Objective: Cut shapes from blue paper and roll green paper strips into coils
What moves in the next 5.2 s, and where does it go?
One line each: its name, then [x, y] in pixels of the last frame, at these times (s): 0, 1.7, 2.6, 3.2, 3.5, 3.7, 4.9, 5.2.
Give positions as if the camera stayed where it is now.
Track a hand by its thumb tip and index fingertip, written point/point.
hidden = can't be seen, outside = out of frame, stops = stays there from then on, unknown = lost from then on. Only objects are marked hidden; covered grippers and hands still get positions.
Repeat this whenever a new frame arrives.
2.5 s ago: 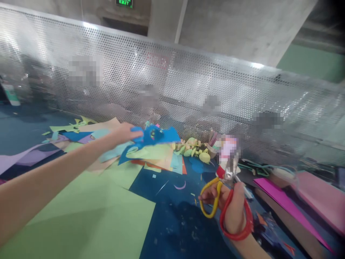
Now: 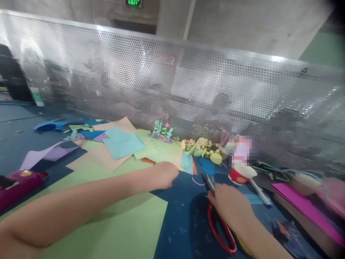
red and yellow scissors: [220, 209] [223, 212] [226, 212] stops
large light green paper sheet: [105, 223] [105, 223] [110, 227] [146, 224] [176, 210] [171, 199] [167, 181] [170, 183]
left hand: [169, 184]/[167, 185] [158, 161]/[156, 159] [148, 137]/[143, 138] [176, 174]/[167, 182] [172, 171]/[170, 173] [171, 162]/[170, 162] [161, 161]/[161, 154] [163, 157]/[162, 155]
right hand: [213, 191]/[216, 196] [213, 191]/[217, 196] outside/[136, 254] [197, 200]/[184, 196] [220, 181]/[210, 171] [221, 185]/[211, 166] [214, 189]/[205, 183] [217, 174]/[211, 163]

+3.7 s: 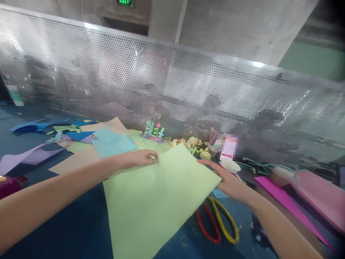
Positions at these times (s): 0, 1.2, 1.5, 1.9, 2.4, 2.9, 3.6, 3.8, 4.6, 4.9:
large light green paper sheet: [156, 196] [155, 179] [157, 180] [172, 162] [150, 187] [140, 215] [122, 219] [123, 218] [144, 214] [176, 221]
blue cartoon ruler: [225, 194] [225, 194] [225, 194] [225, 194] [225, 194] [227, 193] [228, 192] [226, 172] [213, 198] [213, 179]
left hand: [159, 161]/[159, 161] [150, 161]/[150, 154] [152, 157]/[151, 155] [157, 160]/[163, 150] [145, 136]/[151, 152] [151, 209]/[165, 187] [156, 177]/[157, 179] [158, 179]/[162, 179] [167, 179]/[168, 181] [190, 188]/[191, 189]
right hand: [205, 180]/[197, 163] [199, 185]/[191, 180] [201, 170]/[197, 160] [196, 171]/[201, 160] [163, 237]/[155, 205] [194, 177]/[196, 192] [231, 197]/[227, 190] [224, 177]/[219, 173] [216, 206]/[207, 199] [205, 183]/[197, 179]

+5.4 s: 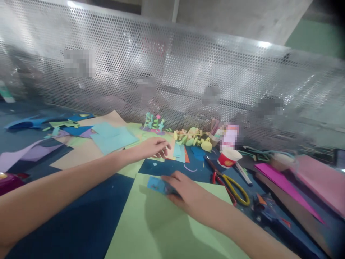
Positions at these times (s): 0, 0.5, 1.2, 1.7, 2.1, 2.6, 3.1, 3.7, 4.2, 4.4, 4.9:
large light green paper sheet: [170, 227] [170, 227] [170, 227] [180, 224] [180, 209] [185, 199] [190, 213] [196, 227] [199, 227] stops
blue cartoon ruler: [167, 189] [153, 184] [172, 196] [178, 207] [188, 185] [198, 180] [193, 238] [194, 180] [170, 196] [170, 195] [174, 192]
left hand: [169, 143]/[170, 150] [157, 203]/[155, 189] [157, 180]/[163, 178] [157, 181]/[156, 180] [155, 161]/[155, 161] [165, 216]/[183, 195] unknown
right hand: [170, 195]/[161, 178] [172, 196]/[161, 189] [182, 205]/[170, 198] [203, 214]/[181, 201] [208, 191]/[200, 186] [193, 191]/[191, 179] [210, 230]/[186, 240] [199, 189]/[194, 179] [176, 205]/[170, 190] [180, 202]/[172, 193] [183, 200]/[174, 193]

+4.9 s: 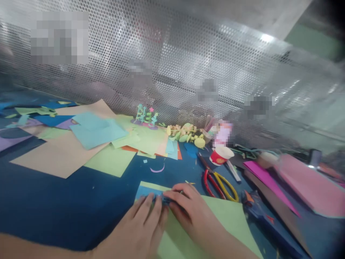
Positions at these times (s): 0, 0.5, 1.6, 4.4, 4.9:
red and yellow scissors: [214, 178] [214, 178] [213, 169] [214, 174] [214, 174]
blue cartoon ruler: [164, 199] [173, 201] [173, 200] hidden hidden
left hand: [157, 236]/[169, 212] [150, 228]/[168, 210] [153, 227]/[171, 210] unknown
right hand: [174, 204]/[164, 196] [243, 171]/[243, 175] [215, 176]/[222, 178] [255, 157]/[260, 159] [265, 153]/[267, 160]

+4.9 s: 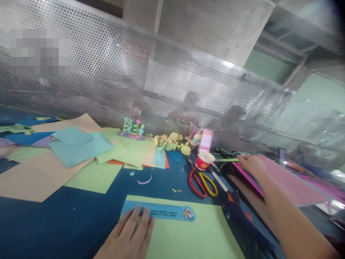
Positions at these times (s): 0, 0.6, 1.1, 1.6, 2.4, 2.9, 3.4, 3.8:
blue cartoon ruler: hidden [157, 214] [155, 211] [155, 210] [157, 210] [156, 211] [151, 208] [150, 208]
light green marker pen: [230, 160] [175, 177] [147, 181] [158, 168] [163, 161] [177, 154] [142, 181] [142, 182]
translucent pen cap: [217, 160] [159, 192] [134, 195] hidden hidden [166, 174] hidden hidden
right hand: [237, 156]/[240, 162] [183, 154]/[189, 163] [146, 167]/[154, 172] [149, 165]/[152, 177] [160, 158]/[159, 160] [173, 152]/[176, 151] [140, 175]/[140, 182] [138, 177]/[139, 184]

